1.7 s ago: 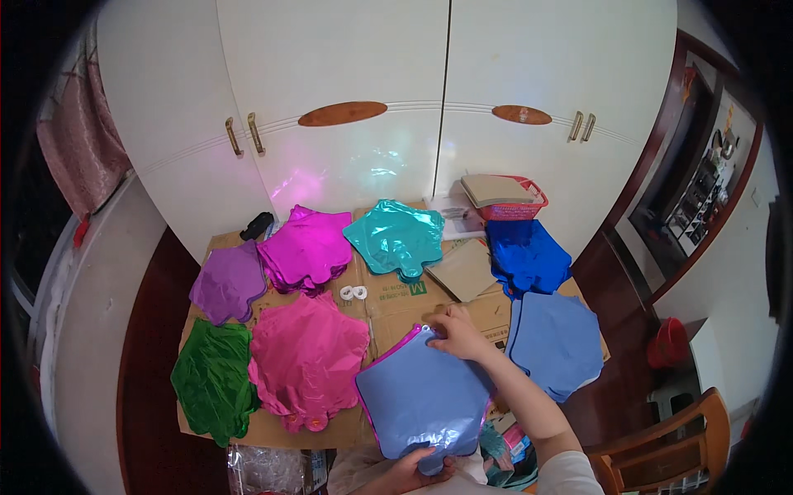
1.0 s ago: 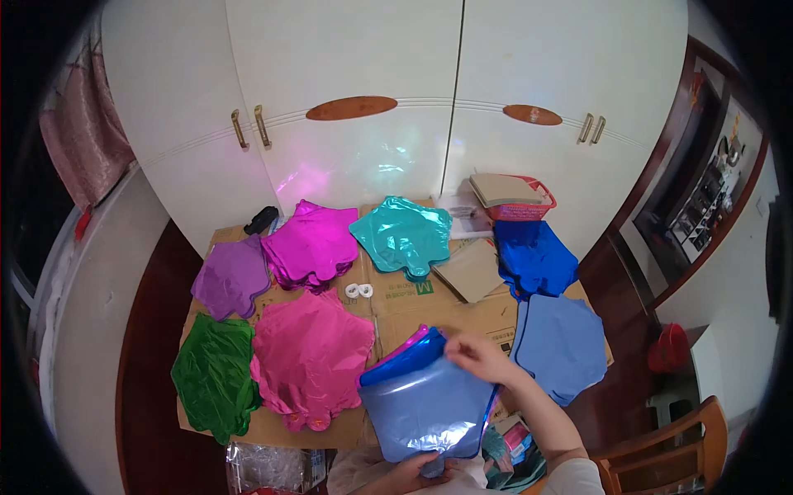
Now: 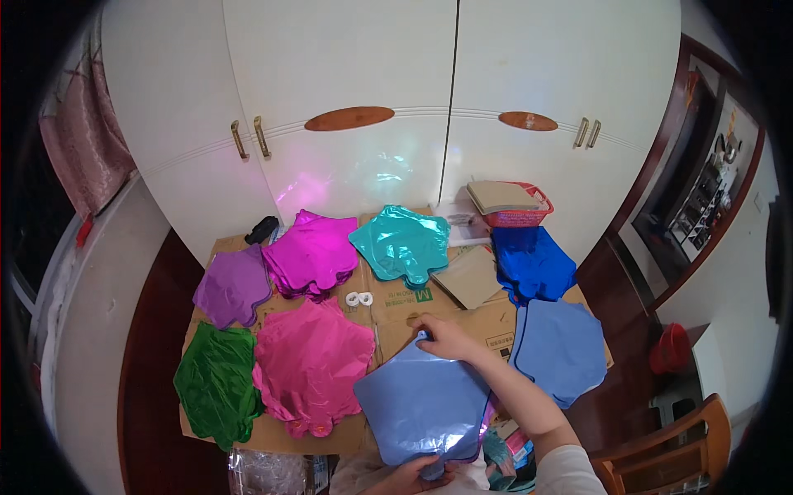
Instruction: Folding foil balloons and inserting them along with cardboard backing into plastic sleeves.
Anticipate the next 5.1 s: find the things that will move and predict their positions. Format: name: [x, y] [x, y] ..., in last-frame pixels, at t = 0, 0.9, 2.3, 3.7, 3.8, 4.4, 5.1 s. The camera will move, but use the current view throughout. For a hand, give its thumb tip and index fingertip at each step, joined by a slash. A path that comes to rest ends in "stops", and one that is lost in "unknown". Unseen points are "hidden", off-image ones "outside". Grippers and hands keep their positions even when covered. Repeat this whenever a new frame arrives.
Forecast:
stack of foil balloons with light blue and pink outer faces: [423, 402] [439, 404] [438, 401] [439, 396] [437, 396] [433, 386] [439, 365]
left hand: [434, 455]/[445, 459] [436, 455]/[450, 461] [434, 446]/[446, 454] [443, 442]/[457, 450] [444, 443]/[456, 449] [443, 427]/[454, 438] [442, 409]/[450, 419]
right hand: [418, 345]/[414, 325] [448, 343]/[448, 326] [430, 328]/[433, 327] [433, 319]/[438, 317] [433, 323]/[437, 321] [430, 320]/[436, 319] [430, 375]/[428, 354]

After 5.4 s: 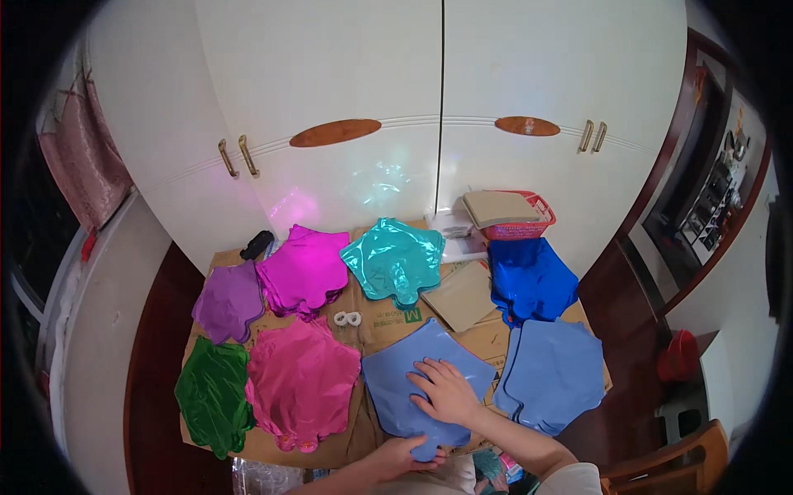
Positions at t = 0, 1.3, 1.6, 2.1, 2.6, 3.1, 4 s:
left hand: [426, 433]/[439, 440] [420, 417]/[410, 409] [418, 418]/[411, 402] [415, 415]/[415, 367] [415, 420]/[415, 367] [407, 410]/[408, 352] [414, 446]/[425, 388]
right hand: [416, 397]/[412, 375] [426, 381]/[432, 375] [427, 370]/[434, 370] [431, 368]/[437, 365] [428, 374]/[435, 359] [415, 428]/[418, 393] [442, 384]/[464, 347]

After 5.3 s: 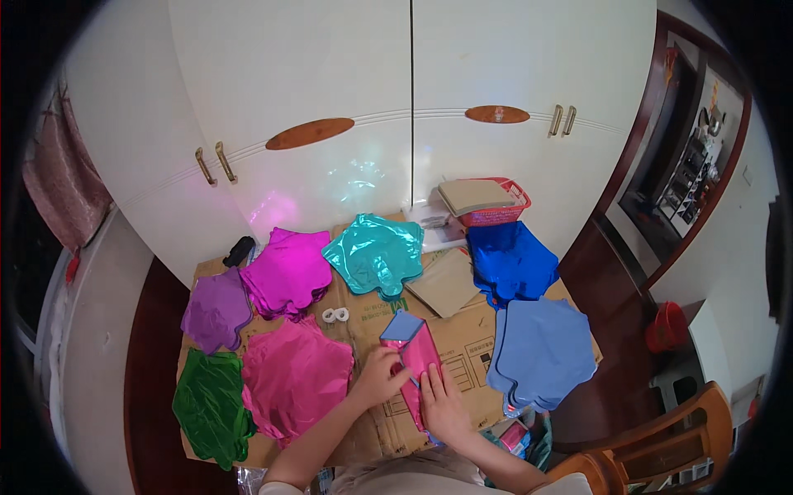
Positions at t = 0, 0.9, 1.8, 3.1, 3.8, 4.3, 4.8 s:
left hand: [409, 376]/[400, 359] [396, 366]/[391, 358] [431, 366]/[421, 328] [425, 360]/[419, 325] [413, 406]/[398, 358] [412, 381]/[386, 355] [410, 381]/[394, 377]
right hand: [425, 401]/[427, 374] [423, 405]/[416, 382] [442, 430]/[440, 405] [422, 402]/[425, 389] [430, 404]/[421, 388] stops

